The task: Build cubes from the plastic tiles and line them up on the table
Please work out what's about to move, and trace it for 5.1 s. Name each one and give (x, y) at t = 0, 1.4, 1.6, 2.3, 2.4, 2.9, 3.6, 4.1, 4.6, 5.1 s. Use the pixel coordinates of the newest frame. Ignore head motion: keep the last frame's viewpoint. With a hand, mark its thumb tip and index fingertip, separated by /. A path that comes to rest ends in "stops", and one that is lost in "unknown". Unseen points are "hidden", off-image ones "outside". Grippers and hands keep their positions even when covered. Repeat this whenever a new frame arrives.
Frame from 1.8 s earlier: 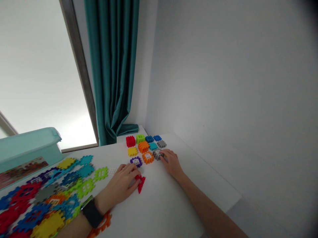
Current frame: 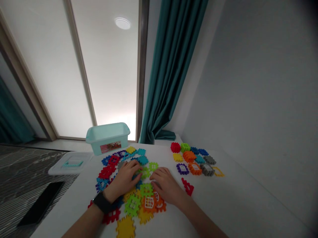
left hand: (139, 174)/(142, 172) (136, 172)/(139, 169) (137, 173)/(140, 170) (142, 180)/(142, 167) (141, 176)/(141, 164) (141, 175)/(142, 163) (141, 176)/(141, 164) (142, 175)/(140, 168) (142, 170)/(138, 179) (143, 172)/(138, 181)
right hand: (154, 182)/(151, 184) (152, 183)/(150, 179) (150, 184)/(150, 176) (149, 179)/(147, 169) (151, 178)/(149, 167) (153, 176)/(150, 167) (152, 176)/(149, 166) (153, 174)/(148, 174) (153, 168)/(154, 174) (153, 168)/(153, 173)

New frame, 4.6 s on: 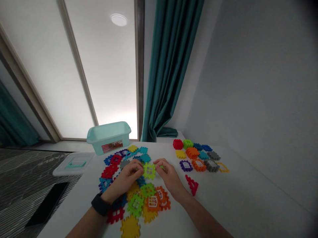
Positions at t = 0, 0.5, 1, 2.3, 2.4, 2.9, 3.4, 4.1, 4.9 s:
left hand: (144, 169)/(141, 177) (145, 171)/(141, 180) (145, 174)/(144, 173) (146, 180)/(146, 170) (148, 181)/(146, 169) (149, 183)/(147, 164) (143, 177)/(145, 164) (145, 181)/(147, 165) (142, 173)/(142, 163)
right hand: (156, 166)/(157, 172) (156, 166)/(156, 171) (159, 172)/(152, 173) (149, 175)/(145, 177) (148, 175)/(145, 177) (152, 174)/(153, 180) (152, 171)/(155, 177) (151, 169)/(153, 176) (154, 177)/(150, 167)

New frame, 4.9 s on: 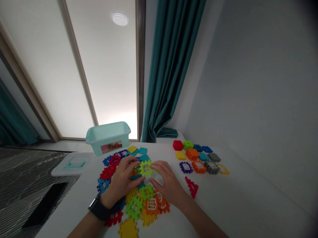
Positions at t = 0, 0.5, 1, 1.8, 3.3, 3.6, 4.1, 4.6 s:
lime green window tile: (146, 169) (154, 167) (176, 162) (190, 153) (189, 144) stops
left hand: (141, 175)/(141, 165) (150, 175)/(148, 163) (172, 170)/(170, 158) (187, 159)/(187, 149) (178, 153)/(179, 153) stops
right hand: (153, 179)/(149, 169) (158, 175)/(156, 168) (182, 168)/(179, 163) (198, 158)/(193, 154) (194, 145)/(191, 143) (195, 146)/(191, 144) (195, 146)/(191, 144) (191, 147)/(187, 145)

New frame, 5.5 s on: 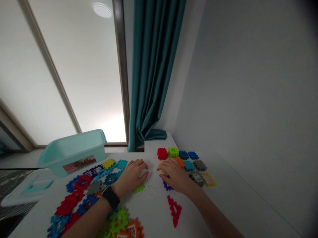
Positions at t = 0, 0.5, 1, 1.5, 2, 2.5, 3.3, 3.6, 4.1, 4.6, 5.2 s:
solid turquoise square tile: (120, 175) (120, 175) (120, 175) (123, 181) (113, 199) (114, 206) (114, 201) (115, 200) (118, 201) (118, 196) (118, 196)
left hand: (146, 173)/(148, 172) (125, 186)/(128, 184) (100, 194)/(105, 193) (101, 200)/(106, 197) (107, 213)/(113, 188) (107, 223)/(113, 198) (106, 213)/(110, 190) (108, 214)/(111, 192) (109, 206)/(108, 209) (112, 211)/(111, 193) (110, 208)/(111, 190)
right hand: (161, 175)/(157, 173) (149, 191)/(145, 188) (128, 189)/(123, 184) (129, 186)/(125, 187) (121, 203)/(113, 203) (122, 209)/(110, 208) (122, 214)/(114, 208) (121, 214)/(115, 212) (124, 205)/(122, 204) (120, 203)/(125, 202) (122, 209)/(119, 202)

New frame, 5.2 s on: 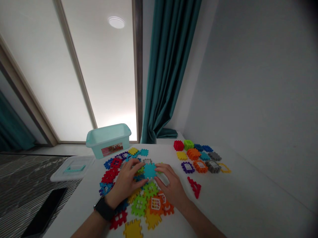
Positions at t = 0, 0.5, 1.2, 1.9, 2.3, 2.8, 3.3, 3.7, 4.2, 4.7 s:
solid turquoise square tile: (150, 171) (150, 171) (151, 172) (149, 176) (150, 174) (150, 173) (150, 172) (152, 175) (152, 177) (148, 175)
left hand: (145, 178)/(145, 165) (145, 179)/(145, 166) (144, 176)/(146, 171) (141, 173)/(146, 170) (144, 181)/(146, 169) (145, 181)/(147, 168) (147, 178)/(147, 173) (146, 173)/(145, 182) (148, 180)/(147, 181) (145, 183)/(144, 171)
right hand: (157, 177)/(154, 172) (158, 178)/(154, 174) (157, 182)/(153, 172) (157, 183)/(152, 179) (159, 182)/(154, 176) (158, 181)/(154, 177) (159, 176)/(156, 175) (160, 171)/(160, 175) (159, 179)/(154, 179) (154, 186)/(150, 177)

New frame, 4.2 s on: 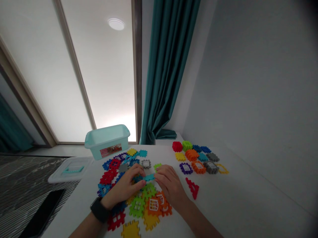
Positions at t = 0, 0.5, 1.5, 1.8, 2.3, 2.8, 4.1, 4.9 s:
solid turquoise square tile: (150, 178) (146, 176) (185, 178) (194, 173) (208, 156) (204, 154) stops
left hand: (146, 181)/(145, 181) (143, 184)/(142, 172) (179, 188)/(179, 174) (188, 182)/(188, 169) (187, 169)/(190, 164) (185, 166)/(186, 165) stops
right hand: (157, 180)/(152, 180) (152, 187)/(148, 178) (194, 185)/(188, 182) (203, 180)/(197, 176) (215, 162)/(213, 160) (211, 158)/(209, 155) (209, 160)/(207, 158) (209, 157)/(206, 157)

